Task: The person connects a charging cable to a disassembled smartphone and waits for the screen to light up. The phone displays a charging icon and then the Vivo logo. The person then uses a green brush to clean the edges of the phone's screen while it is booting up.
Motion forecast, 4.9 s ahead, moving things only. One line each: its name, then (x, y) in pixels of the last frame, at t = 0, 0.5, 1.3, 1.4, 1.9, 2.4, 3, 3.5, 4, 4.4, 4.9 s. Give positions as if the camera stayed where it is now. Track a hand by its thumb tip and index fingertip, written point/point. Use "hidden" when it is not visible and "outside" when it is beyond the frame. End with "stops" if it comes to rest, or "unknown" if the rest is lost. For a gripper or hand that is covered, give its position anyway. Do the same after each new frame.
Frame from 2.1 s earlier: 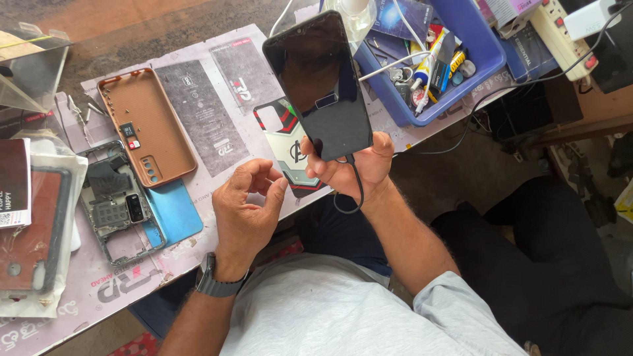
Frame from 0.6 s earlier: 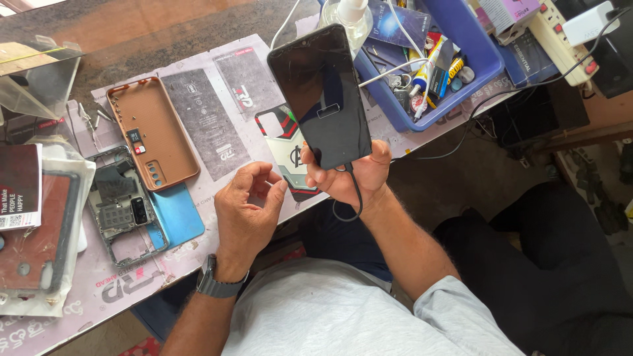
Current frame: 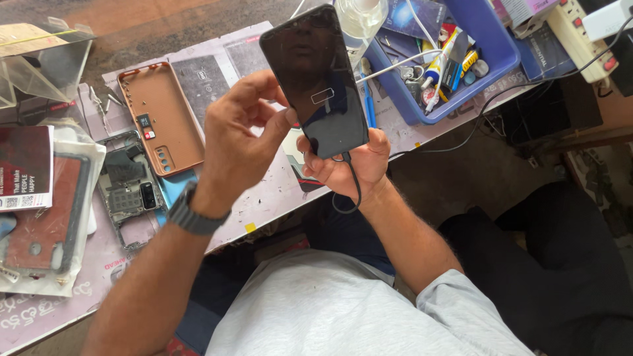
black smartphone with exposed back and plugged-in cable: (315, 81) (304, 81) (303, 85) stops
left hand: (294, 113)/(286, 83) (291, 112)/(290, 95) (289, 114)/(288, 100) stops

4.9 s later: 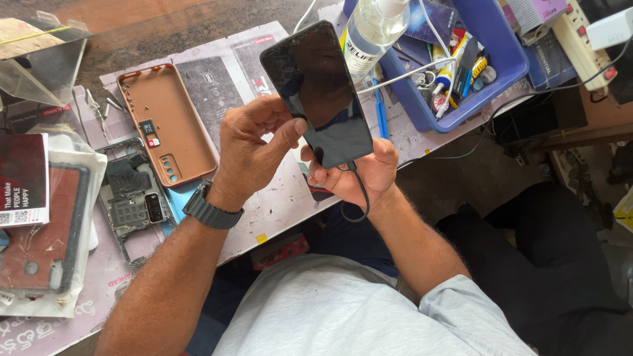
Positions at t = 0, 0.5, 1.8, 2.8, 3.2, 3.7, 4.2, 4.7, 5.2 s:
black smartphone with exposed back and plugged-in cable: (318, 94) (316, 94) (318, 95) (318, 95) (319, 95) (310, 100) (293, 102) (281, 105) (282, 106)
left hand: (305, 125)/(303, 109) (306, 125)/(304, 110) (305, 126)/(304, 111) (305, 127)/(303, 111) (305, 126)/(303, 112) (314, 136)/(301, 123) (313, 137)/(298, 86) (299, 133)/(293, 89) (296, 130)/(291, 88)
right hand: (384, 142)/(319, 137) (385, 143)/(319, 137) (385, 145)/(320, 139) (385, 146)/(320, 139) (387, 146)/(321, 140) (380, 153)/(319, 134) (351, 157)/(319, 124) (334, 160)/(322, 130) (311, 103)/(305, 103)

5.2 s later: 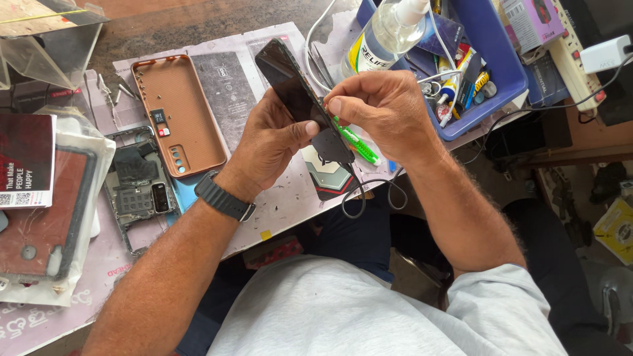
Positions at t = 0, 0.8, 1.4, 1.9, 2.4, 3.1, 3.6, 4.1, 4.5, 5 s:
right hand: (334, 102)/(328, 101) (329, 101)/(325, 101) (333, 102)/(329, 102) (334, 103)/(331, 104) (333, 107)/(332, 105) (334, 103)/(332, 103) (336, 103)/(335, 103) (358, 114)/(347, 94) (370, 132)/(368, 112) (357, 159)/(358, 117)

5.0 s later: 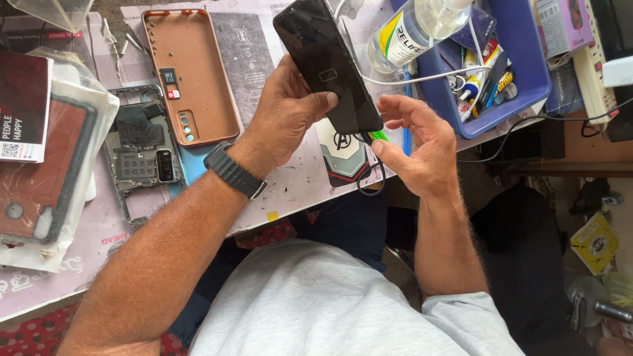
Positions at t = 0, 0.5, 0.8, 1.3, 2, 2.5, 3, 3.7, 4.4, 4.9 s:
right hand: (377, 144)/(384, 99) (367, 134)/(371, 113) (368, 134)/(371, 113) (367, 138)/(370, 116) (367, 137)/(367, 120) (367, 137)/(367, 120) (367, 138)/(367, 120) (367, 133)/(373, 107) stops

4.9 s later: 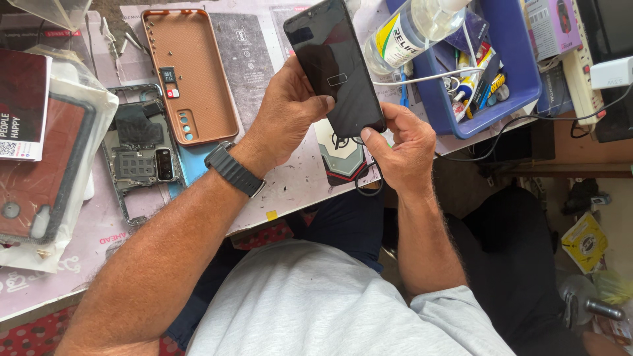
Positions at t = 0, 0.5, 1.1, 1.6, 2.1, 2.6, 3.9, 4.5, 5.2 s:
right hand: (364, 133)/(369, 108) (364, 133)/(370, 107) (364, 134)/(370, 108) (363, 134)/(370, 107) (364, 135)/(370, 108) (364, 135)/(370, 110) (284, 208)/(292, 202) stops

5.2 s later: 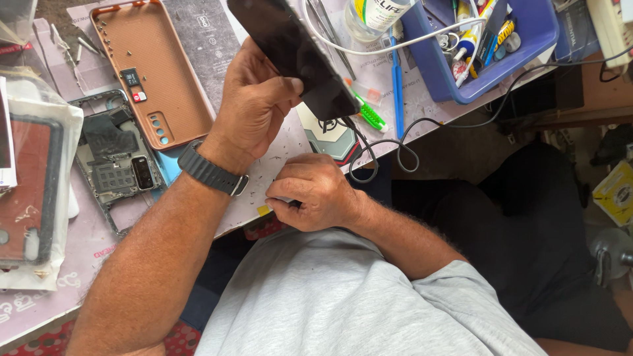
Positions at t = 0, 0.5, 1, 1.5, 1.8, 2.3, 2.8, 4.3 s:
black smartphone with exposed back and plugged-in cable: (293, 51) (252, 84) (252, 91) (255, 92) (254, 92) (253, 85) (262, 77) (276, 43)
left hand: (298, 85)/(294, 36) (258, 79)/(294, 57) (255, 63)/(295, 67) (240, 61)/(295, 68) (237, 60)/(294, 67) (248, 60)/(291, 62) (291, 91)/(290, 41) (281, 79)/(266, 41)

